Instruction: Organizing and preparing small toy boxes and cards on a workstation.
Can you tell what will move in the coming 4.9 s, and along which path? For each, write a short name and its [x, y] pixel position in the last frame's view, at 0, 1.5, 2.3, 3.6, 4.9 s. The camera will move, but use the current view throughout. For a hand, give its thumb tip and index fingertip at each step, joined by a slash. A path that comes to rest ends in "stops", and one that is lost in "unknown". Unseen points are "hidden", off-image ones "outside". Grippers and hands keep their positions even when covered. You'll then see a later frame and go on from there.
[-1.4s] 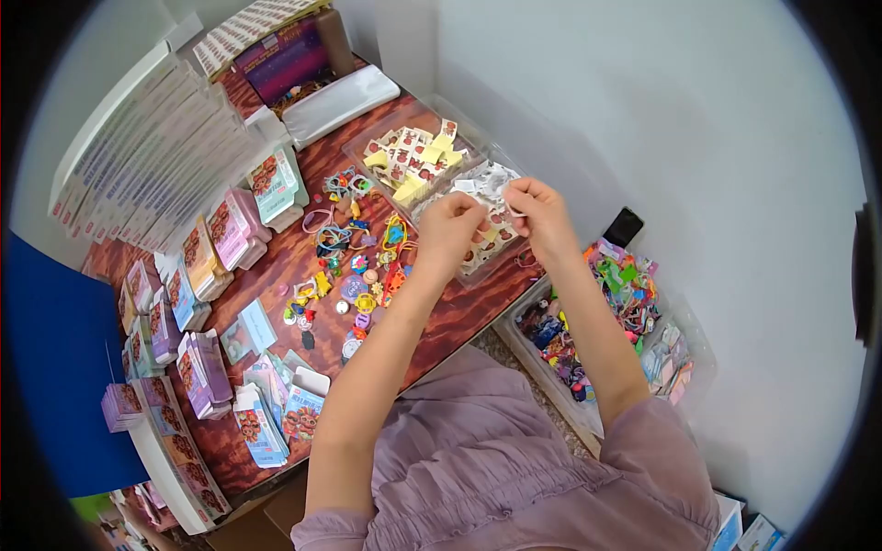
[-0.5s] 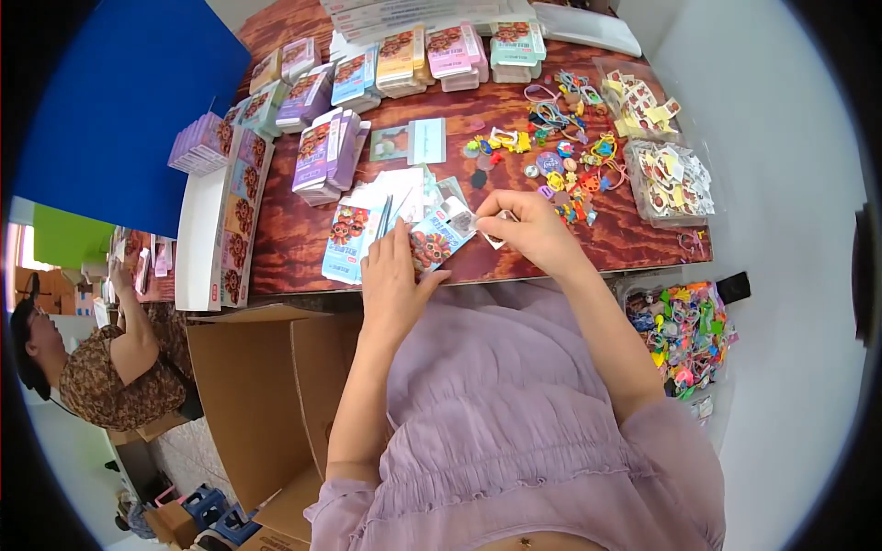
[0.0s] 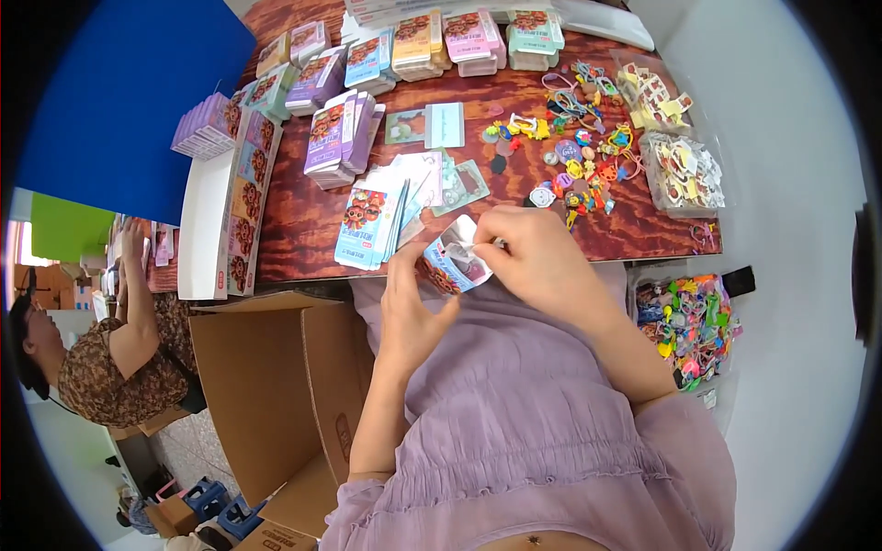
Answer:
light blue cartoon toy box: [449, 262] [506, 279] [504, 280] [310, 238] [310, 238]
light blue cartoon toy box: [360, 225] [360, 225] [360, 225] [396, 289] [492, 290]
left hand: [454, 295]/[425, 244] [492, 294]/[479, 246] [488, 293]/[474, 236] [424, 327]/[428, 271] [475, 298]/[462, 249]
right hand: [482, 247]/[484, 239] [528, 252]/[518, 242] [521, 263]/[514, 253] [409, 278]/[419, 270] [505, 253]/[504, 246]

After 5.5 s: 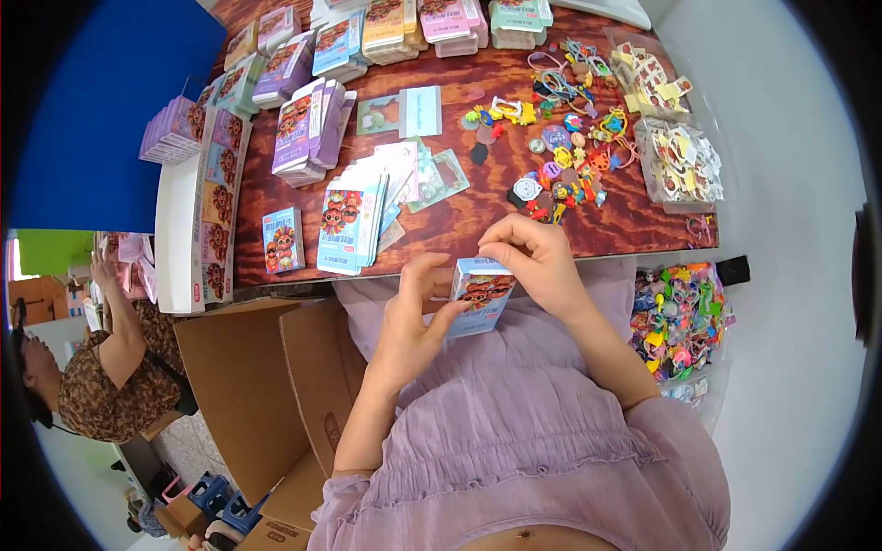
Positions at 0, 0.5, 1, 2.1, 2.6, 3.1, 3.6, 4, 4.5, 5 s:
light blue cartoon toy box: [478, 296] [480, 299] [476, 303] [462, 293] [464, 296] [461, 291] [380, 262] [389, 251] [402, 260] [430, 276]
Hello Kitty card with pale blue back: [420, 112] [420, 112] [420, 112] [420, 112] [420, 112] [420, 112] [420, 112] [427, 111] [482, 148] [485, 253]
left hand: [463, 302]/[440, 255] [466, 307]/[451, 262] [460, 308]/[445, 254] [451, 302]/[453, 265] [453, 299]/[444, 251] [445, 291]/[439, 244] [418, 277]/[362, 226] [415, 280]/[366, 235] [425, 287]/[381, 235] [443, 300]/[420, 238]
right hand: [484, 257]/[482, 246] [486, 271]/[481, 261] [497, 283]/[487, 273] [484, 268]/[473, 262] [483, 281]/[465, 262] [470, 268]/[461, 242] [417, 161]/[421, 146] [438, 117]/[435, 80] [514, 145]/[513, 145] [511, 252]/[498, 220]

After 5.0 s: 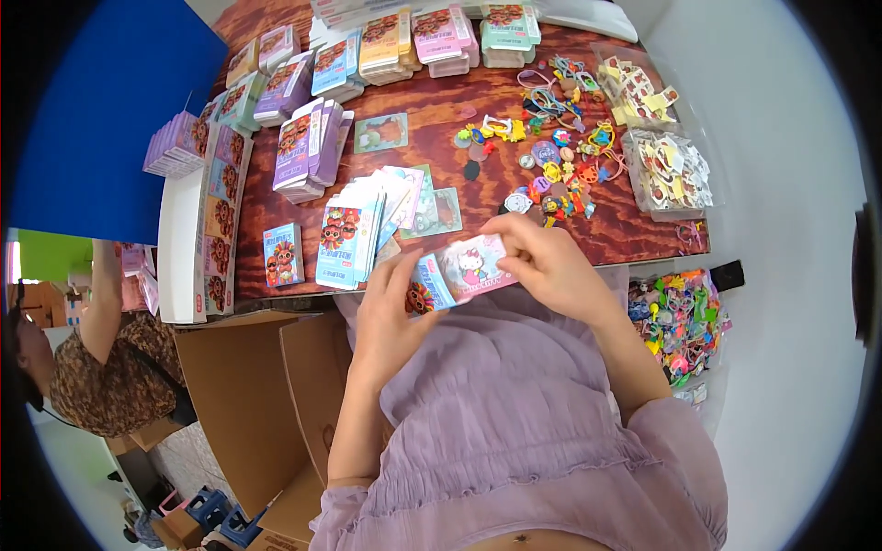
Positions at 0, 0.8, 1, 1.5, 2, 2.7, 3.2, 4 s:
light blue cartoon toy box: [425, 288] [433, 260] [421, 257] [430, 257] [427, 264] [449, 261] [438, 247] [434, 252]
small white plastic toy: [496, 125] [499, 128] [508, 149] [608, 141] [584, 165] [454, 228] [496, 235] [451, 222]
left hand: [438, 312]/[415, 252] [440, 286]/[409, 231] [434, 283]/[401, 228] [437, 286]/[407, 229] [440, 292]/[407, 232] [471, 280]/[435, 227] [447, 273]/[408, 221] [456, 277]/[411, 228]
right hand: [503, 264]/[489, 233] [507, 136]/[511, 129] [517, 150]/[524, 147] [602, 147]/[603, 146] [595, 167]/[581, 157] [467, 234]/[464, 227] [477, 245]/[477, 221] [455, 239]/[445, 205]

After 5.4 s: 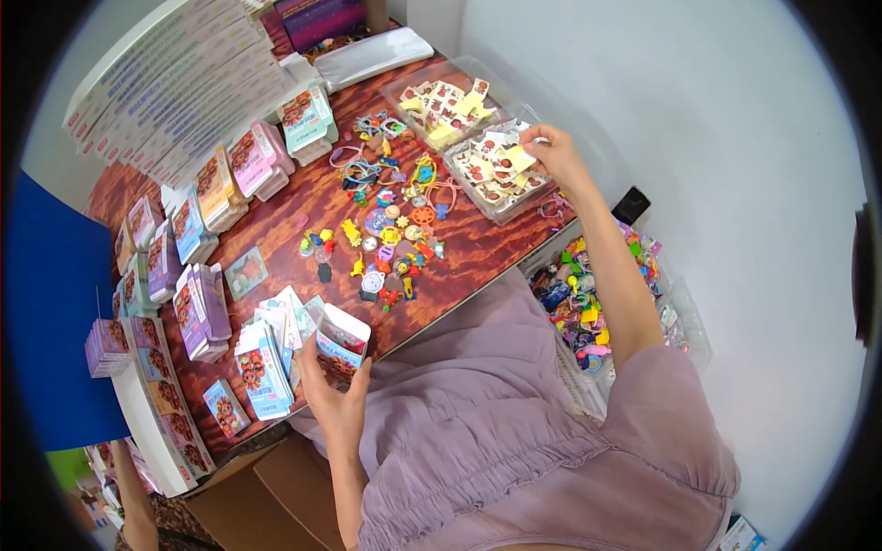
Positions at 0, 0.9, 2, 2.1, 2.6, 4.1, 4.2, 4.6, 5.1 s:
light blue cartoon toy box: [340, 347] [350, 347] [349, 353] [348, 353] [342, 357] [376, 390] [379, 392] [339, 380] [217, 406]
small white cartoon sticker: [525, 139] [534, 148] [360, 331] [356, 328] hidden hidden hidden hidden hidden
left hand: [365, 366]/[316, 337] [370, 366]/[322, 332] [383, 361]/[331, 334] [382, 358]/[329, 331] [380, 358]/[324, 343] [381, 387]/[347, 351] [380, 389]/[356, 355] [378, 389]/[314, 355] [245, 405]/[198, 396]
right hand: [521, 146]/[518, 143] [540, 157]/[532, 150] [366, 330]/[353, 320] [368, 332]/[352, 322] [370, 346]/[357, 322] [393, 358]/[382, 351] [402, 363]/[385, 355] [353, 354]/[339, 342] [273, 371]/[252, 356]

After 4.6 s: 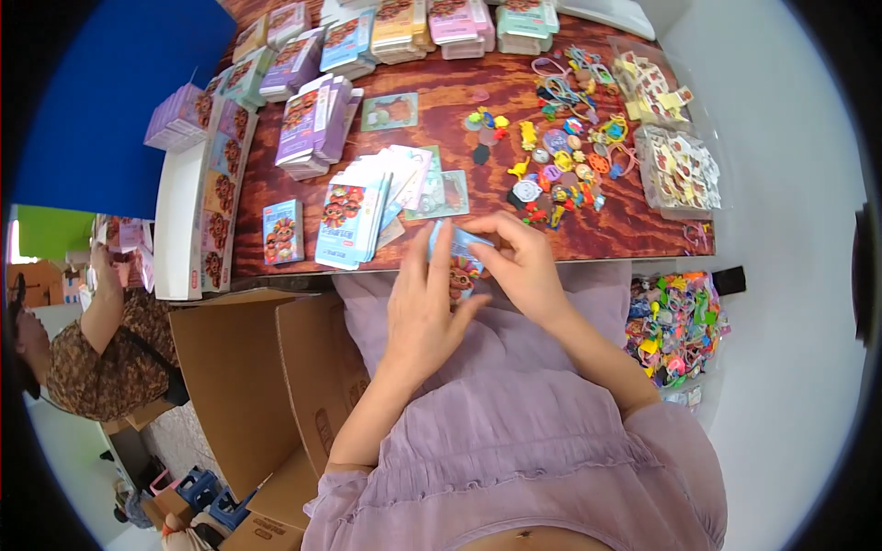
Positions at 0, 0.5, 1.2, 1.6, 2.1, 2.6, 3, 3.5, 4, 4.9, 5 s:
light blue cartoon toy box: [460, 262] [278, 225] [267, 232] stops
light blue cartoon toy box: [340, 223] [345, 233] [426, 267] [457, 286] [472, 274] [473, 290] [472, 293] [443, 254] [395, 252] [429, 250] [432, 251]
pale green picture card: [446, 194] [446, 194] [446, 194] [446, 194] [446, 194] [446, 194] [446, 194] [446, 194] [441, 193] [448, 239] [448, 240]
left hand: [471, 294]/[439, 223] [304, 239]/[260, 206] [451, 308]/[445, 256] [446, 298]/[473, 268] [447, 282]/[440, 240] [456, 294]/[438, 243] [452, 297]/[440, 238] [440, 287]/[418, 220] [422, 275]/[374, 230] [426, 281]/[408, 222] [423, 281]/[405, 221]
right hand: [473, 246]/[464, 227] [363, 219]/[351, 192] [465, 271]/[457, 259] [480, 270]/[465, 245] [490, 253]/[488, 239] [485, 267]/[485, 256] [493, 263]/[482, 251] [484, 238]/[475, 223] [456, 210]/[448, 169] [464, 228]/[459, 196] [461, 234]/[455, 198]

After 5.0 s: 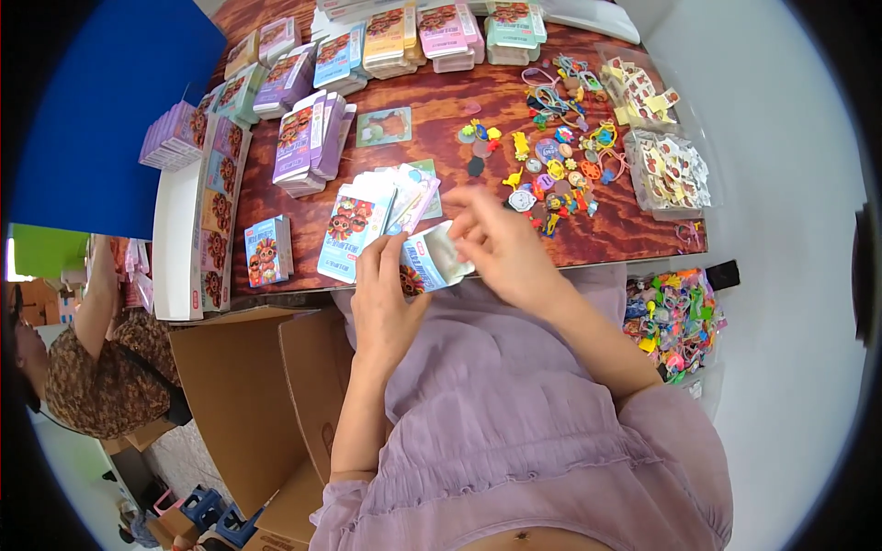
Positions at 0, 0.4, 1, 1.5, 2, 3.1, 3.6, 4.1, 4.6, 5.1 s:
light blue cartoon toy box: [429, 263] [435, 257] [432, 251] hidden hidden [444, 245] [463, 180] [461, 169] [465, 165] [480, 163]
left hand: [422, 292]/[401, 234] [437, 283]/[409, 230] [439, 277]/[406, 226] unknown
right hand: [457, 245]/[450, 209] [482, 131]/[489, 124] [479, 126]/[486, 109] [501, 140]/[491, 137] [478, 174]/[472, 159] [574, 207]/[571, 200] [687, 172]/[689, 172] [687, 170]/[682, 161] [686, 171]/[682, 162] [676, 161]/[680, 168]

